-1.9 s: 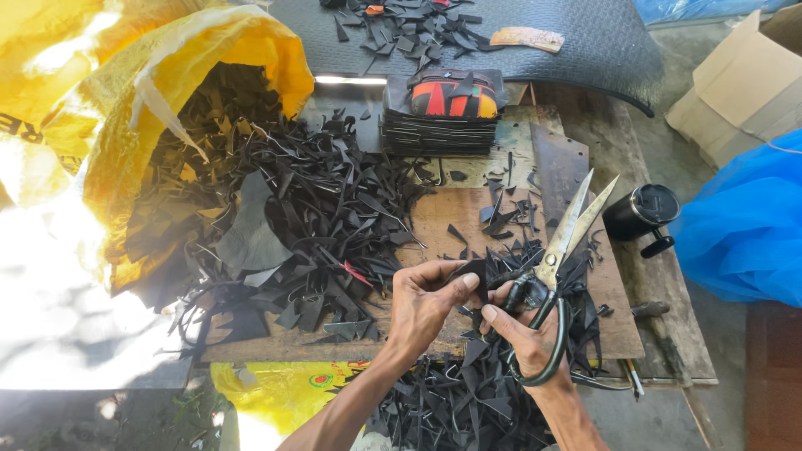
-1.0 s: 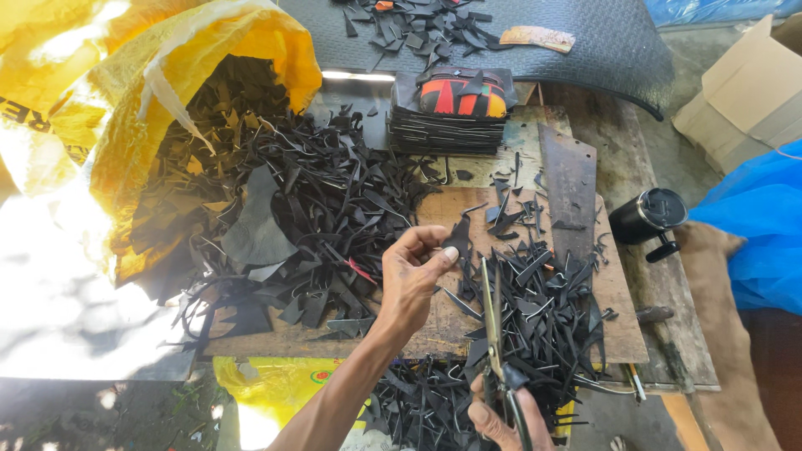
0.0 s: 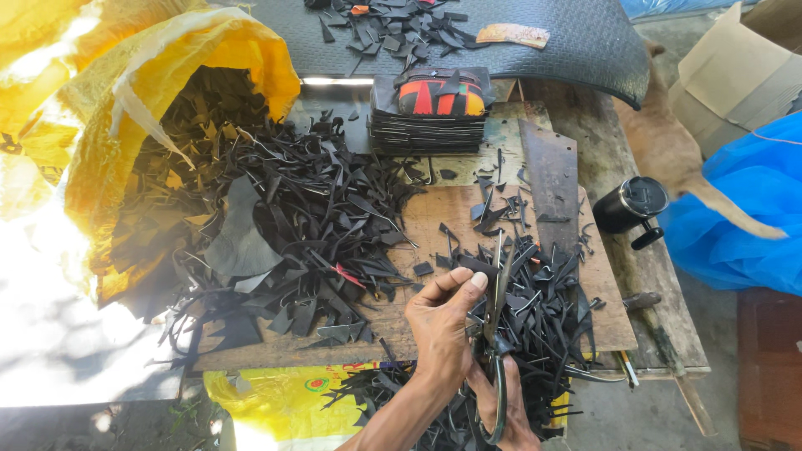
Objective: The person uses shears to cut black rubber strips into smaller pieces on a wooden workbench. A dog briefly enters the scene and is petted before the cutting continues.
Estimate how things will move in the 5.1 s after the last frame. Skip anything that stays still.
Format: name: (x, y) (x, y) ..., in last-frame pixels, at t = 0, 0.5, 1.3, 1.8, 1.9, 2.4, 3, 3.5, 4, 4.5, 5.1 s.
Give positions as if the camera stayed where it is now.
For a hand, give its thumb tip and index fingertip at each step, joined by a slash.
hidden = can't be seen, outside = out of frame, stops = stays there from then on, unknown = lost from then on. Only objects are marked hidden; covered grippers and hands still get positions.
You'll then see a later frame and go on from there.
large metal shears with black handles: (494, 326) (543, 318) (566, 268) (551, 281) (551, 285) (542, 293) (535, 285) (532, 287) (502, 333) stops
left hand: (480, 281)/(470, 274) (476, 289)/(460, 261) (473, 284)/(453, 257) (464, 276)/(462, 263) (461, 273)/(457, 264) (469, 282)/(463, 261) (478, 290)/(463, 253) (477, 287)/(464, 252) (482, 290)/(471, 249) stops
right hand: (468, 361)/(465, 356) (514, 341)/(511, 344) (517, 293)/(514, 294) (506, 310)/(504, 313) (507, 313)/(503, 317) (495, 321)/(492, 320) (491, 313)/(490, 312) (488, 317)/(489, 315) (477, 375)/(484, 362) (476, 379)/(482, 366) (477, 383)/(484, 367)

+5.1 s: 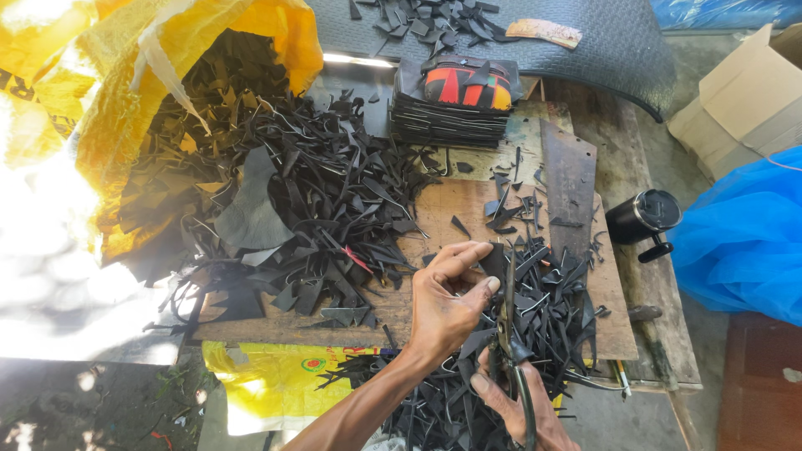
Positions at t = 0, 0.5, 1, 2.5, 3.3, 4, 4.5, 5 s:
large metal shears with black handles: (508, 335) (511, 337) (510, 334) (548, 308) (536, 305) (540, 262) (546, 264) (597, 323)
small black rubber piece: (495, 262) (498, 267) (500, 274) (497, 290) (487, 286) (480, 326) hidden hidden
left hand: (494, 286)/(489, 247) (497, 290)/(497, 259) (498, 296)/(499, 263) (496, 305)/(493, 279) (476, 273)/(464, 256) (465, 346)/(473, 314) (459, 370)/(491, 360) (490, 320)/(484, 306)
right hand: (478, 378)/(485, 363) (490, 367)/(491, 374) (489, 368)/(493, 373) (509, 336)/(507, 337) (497, 339)/(498, 336) (518, 304)/(517, 306) (520, 298)/(519, 302) (563, 344)/(564, 349)

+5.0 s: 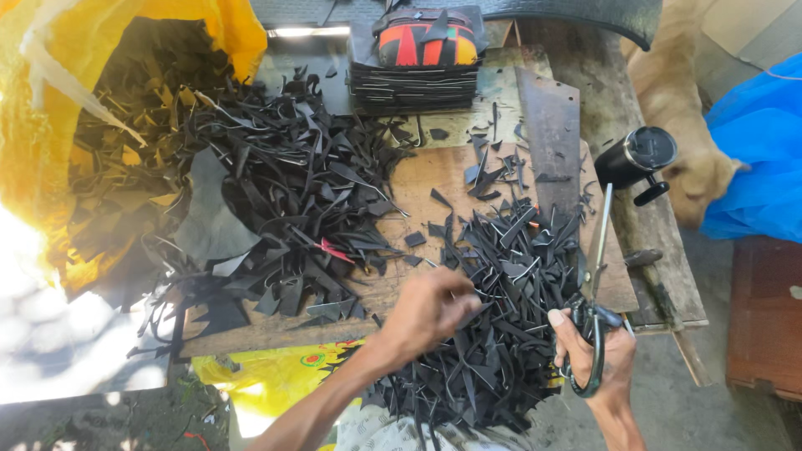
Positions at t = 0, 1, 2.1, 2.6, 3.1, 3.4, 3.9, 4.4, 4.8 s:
large metal shears with black handles: (590, 291) (591, 300) (634, 294) (595, 309) (601, 292) (584, 289) (566, 289) stops
bunch of black rubber trimmings: (511, 261) (522, 261) (524, 261) (538, 294) (507, 302) (513, 318) (519, 307) (506, 303) (508, 304)
left hand: (476, 302)/(470, 287) (503, 307)/(494, 298) (489, 279)/(475, 242) (530, 331)/(536, 293) (415, 256)/(413, 236) (469, 357)/(480, 338) (498, 328)/(490, 303) (482, 291)/(482, 281) (477, 284)/(479, 282)
right hand: (556, 316)/(558, 321) (561, 321)/(561, 326) (599, 310)/(598, 318) (572, 322)/(574, 336) (573, 313)/(575, 321) (557, 308)/(560, 315) (543, 310)/(545, 318) stops

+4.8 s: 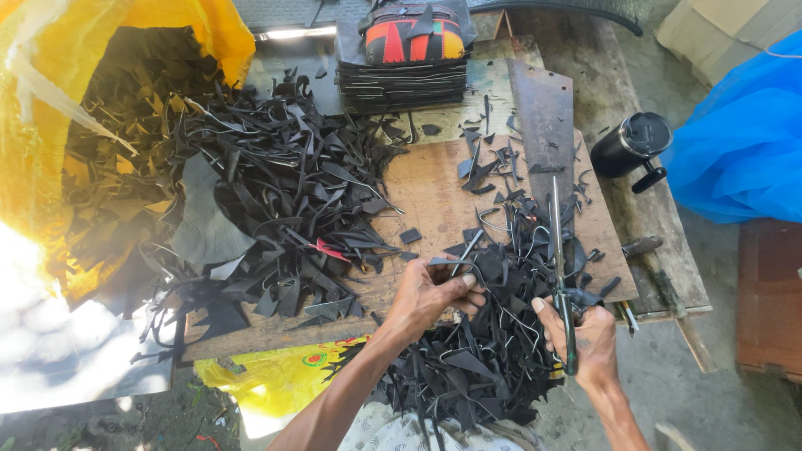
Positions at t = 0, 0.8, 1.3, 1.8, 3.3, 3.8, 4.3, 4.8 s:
large metal shears with black handles: (559, 279) (553, 267) (515, 260) (516, 271) (507, 282) (516, 283) (508, 283) (506, 289)
large gray-black rubber offcut: (205, 220) (205, 220) (205, 220) (242, 252) hidden hidden hidden hidden
left hand: (471, 277)/(474, 275) (511, 351)/(517, 306) (196, 240)/(133, 230) (211, 261)/(208, 237) (407, 214)/(401, 176) (303, 214)/(309, 177) (391, 249)/(383, 199) (405, 262)/(400, 246)
right hand: (538, 303)/(541, 310) (527, 296)/(531, 297) (498, 295)/(504, 295) (497, 305)/(504, 303) (481, 303)/(489, 301) (500, 309)/(508, 313) (491, 308)/(498, 314) (490, 313)/(495, 319)

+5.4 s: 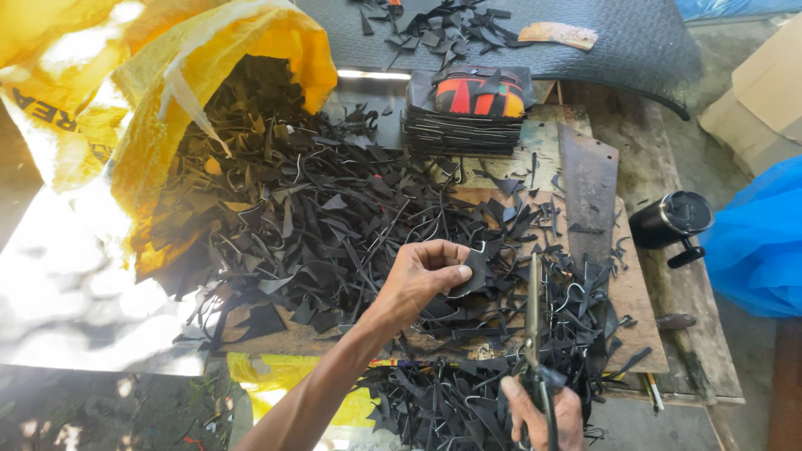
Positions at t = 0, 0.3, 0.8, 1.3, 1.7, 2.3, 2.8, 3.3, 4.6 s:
large metal shears with black handles: (531, 351) (517, 363) (537, 364) (549, 382) (559, 373) (544, 368) (540, 364) (531, 361) (539, 358)
black rubber piece with white edge: (470, 272) (505, 275) (536, 304) (553, 318) (529, 292) (512, 267) (506, 266) (514, 273) (529, 294)
left hand: (469, 272)/(475, 258) (498, 278)/(493, 258) (532, 309)/(536, 291) (556, 334)/(548, 298) (537, 303)/(538, 279) (515, 294)/(511, 263) (512, 294)/(495, 246) (515, 297)/(518, 270) (527, 316)/(533, 277)
right hand: (509, 386)/(513, 384) (491, 407)/(496, 391) (515, 392)/(512, 392) (521, 399)/(522, 404) (528, 393)/(528, 405) (515, 399)/(517, 402) (513, 394)/(517, 396) (501, 403)/(506, 387) (514, 384)/(511, 390)

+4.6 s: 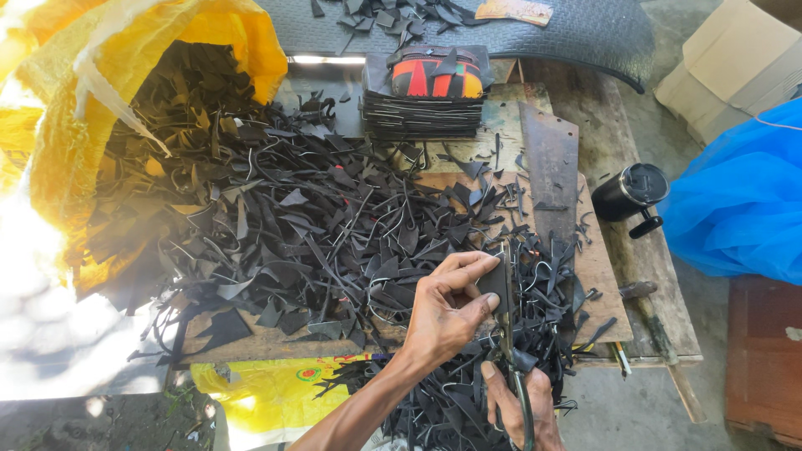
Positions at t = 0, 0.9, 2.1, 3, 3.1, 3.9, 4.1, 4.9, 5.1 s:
large metal shears with black handles: (509, 341) (510, 341) (526, 339) (512, 313) (504, 320) (532, 273) (536, 277) (519, 264) (522, 265)
tapered black rubber strip: hidden hidden hidden (459, 255) (458, 251) (477, 269) (477, 271) (467, 260) (469, 260)
left hand: (493, 302)/(498, 262) (495, 304)/(499, 266) (435, 256)/(447, 249) (457, 271)/(456, 248) (458, 275)/(455, 241) (475, 290)/(474, 259) (475, 289)/(475, 259) (466, 285)/(467, 247) (466, 289)/(468, 245)
right hand: (486, 368)/(484, 374) (483, 369)/(488, 385) (501, 360)/(506, 380) (485, 338)/(485, 354) (481, 347)/(480, 358) (493, 307)/(487, 298) (493, 307)/(489, 298) (485, 298)/(479, 294) (483, 300)/(480, 293)

